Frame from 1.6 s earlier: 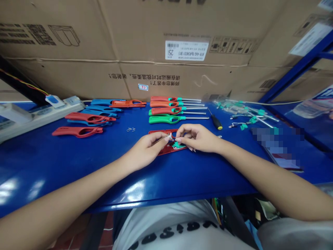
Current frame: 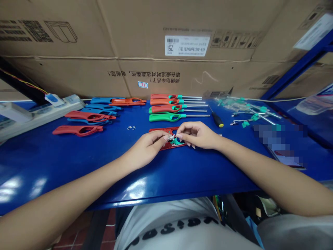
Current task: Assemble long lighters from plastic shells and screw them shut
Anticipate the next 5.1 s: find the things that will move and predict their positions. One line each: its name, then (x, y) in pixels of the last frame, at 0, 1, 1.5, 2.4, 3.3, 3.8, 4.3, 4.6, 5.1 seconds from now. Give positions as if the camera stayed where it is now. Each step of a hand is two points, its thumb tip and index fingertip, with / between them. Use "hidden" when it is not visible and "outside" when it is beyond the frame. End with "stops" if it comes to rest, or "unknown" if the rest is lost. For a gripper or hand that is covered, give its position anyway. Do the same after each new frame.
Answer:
left hand: (171, 137)/(173, 141) (174, 140)/(175, 143) (174, 140)/(176, 142) (174, 140)/(174, 146) (170, 144)/(167, 145) (168, 146)/(167, 146) (166, 145)/(169, 145) (165, 145)/(168, 145) (170, 148)/(178, 143)
right hand: (176, 138)/(178, 138) (176, 137)/(178, 139) (176, 137)/(178, 138) (175, 138)/(179, 139) (177, 131)/(179, 136) (177, 136)/(172, 136) (178, 145)/(170, 145) (181, 143)/(171, 144) (194, 142)/(191, 139)

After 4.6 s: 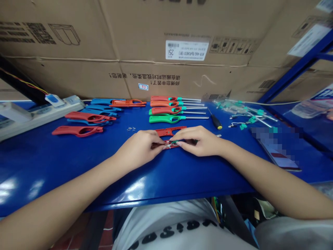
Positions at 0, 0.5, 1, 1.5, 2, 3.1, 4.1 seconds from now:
left hand: (165, 146)/(168, 147) (170, 149)/(178, 145) (168, 148)/(178, 146) (167, 148)/(177, 146) (168, 148)/(178, 146) (167, 148)/(173, 145) (165, 142)/(170, 135)
right hand: (180, 144)/(170, 145) (193, 144)/(191, 140) (198, 142)/(196, 141) (187, 142)/(188, 144) (187, 143)/(188, 144) (182, 133)/(180, 133) (180, 139)/(175, 130)

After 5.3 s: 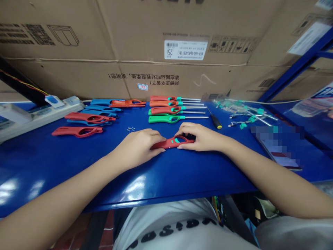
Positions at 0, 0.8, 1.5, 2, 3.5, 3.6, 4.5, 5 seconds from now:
red long lighter body with green trigger and metal tube: (173, 144) (173, 138) (173, 139) (171, 136) (167, 130) (166, 131) (176, 140) (178, 142)
red plastic cover shell: (171, 142) (171, 136) (169, 138) (167, 135) (163, 130) (163, 131) (173, 140) (175, 141)
black and yellow screwdriver: (215, 121) (215, 121) (215, 121) (215, 121) hidden hidden hidden (205, 100)
left hand: (163, 148)/(165, 144) (165, 140)/(162, 139) (169, 143)/(165, 139) (168, 140)/(166, 137) (163, 126)/(157, 139) (163, 127)/(157, 138) (169, 146)/(175, 134) (161, 149)/(167, 141)
right hand: (179, 148)/(175, 139) (180, 141)/(182, 138) (183, 139)/(180, 136) (182, 137)/(181, 135) (187, 130)/(186, 132) (187, 131)/(186, 132) (206, 121)/(211, 115) (202, 103)/(203, 96)

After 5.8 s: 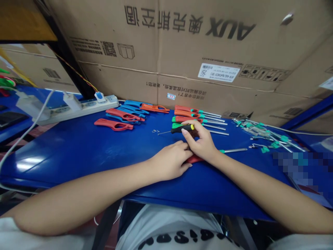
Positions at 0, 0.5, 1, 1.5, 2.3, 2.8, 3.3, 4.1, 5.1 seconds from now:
red long lighter body with green trigger and metal tube: (194, 160) (207, 159) (213, 159) (213, 159) (213, 159) (211, 159) (208, 159) (208, 159) (205, 159)
red plastic cover shell: (194, 159) (205, 158) (211, 158) (211, 158) (211, 158) (210, 158) (206, 158) stops
black and yellow screwdriver: (181, 129) (213, 119) (228, 124) (231, 124) (231, 127) (224, 132) (222, 133) (224, 135) (217, 136)
small silver screw: (158, 134) (175, 129) (196, 141) (195, 143) (198, 152) (202, 155) (206, 154) (201, 156) (209, 155)
left hand: (190, 165)/(194, 159) (196, 166)/(201, 156) (199, 149)/(197, 144) (197, 145)/(197, 146) (196, 155)/(196, 156) (199, 160)/(198, 159) (195, 165)/(201, 154) (195, 164)/(199, 158) (195, 164)/(197, 159)
right hand: (183, 131)/(182, 125) (222, 113)/(218, 116) (238, 112)/(232, 118) (248, 109)/(229, 113) (224, 123)/(225, 115) (214, 139)/(218, 113) (212, 139)/(216, 116) (213, 143)/(217, 118) (208, 143)/(203, 122)

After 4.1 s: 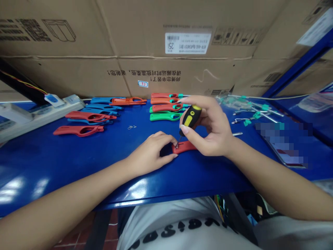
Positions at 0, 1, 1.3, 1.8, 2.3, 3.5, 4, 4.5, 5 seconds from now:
black and yellow screwdriver: (189, 120) (182, 123) (184, 120) (190, 127) (184, 120) (185, 122) (194, 126) (189, 122) (187, 120)
right hand: (183, 131)/(180, 101) (176, 133)/(166, 109) (184, 121)/(172, 100) (187, 123)/(173, 108) (188, 119)/(172, 105) (184, 126)/(173, 108) (189, 122)/(179, 109) (191, 118)/(176, 103) (189, 118)/(176, 100)

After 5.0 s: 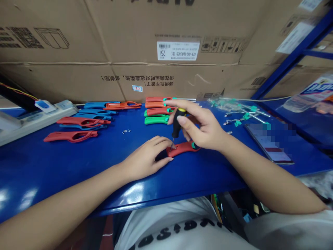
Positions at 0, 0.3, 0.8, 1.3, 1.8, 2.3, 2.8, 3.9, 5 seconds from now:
black and yellow screwdriver: (178, 123) (177, 123) (177, 125) (182, 127) (177, 124) (174, 126) (182, 126) (181, 129) (197, 104)
right hand: (179, 122)/(167, 105) (183, 119)/(166, 106) (177, 125)/(166, 112) (173, 129)/(168, 116) (181, 117)/(166, 109) (176, 123)/(164, 115) (171, 126)/(166, 116) (170, 133)/(164, 121) (188, 105)/(192, 91)

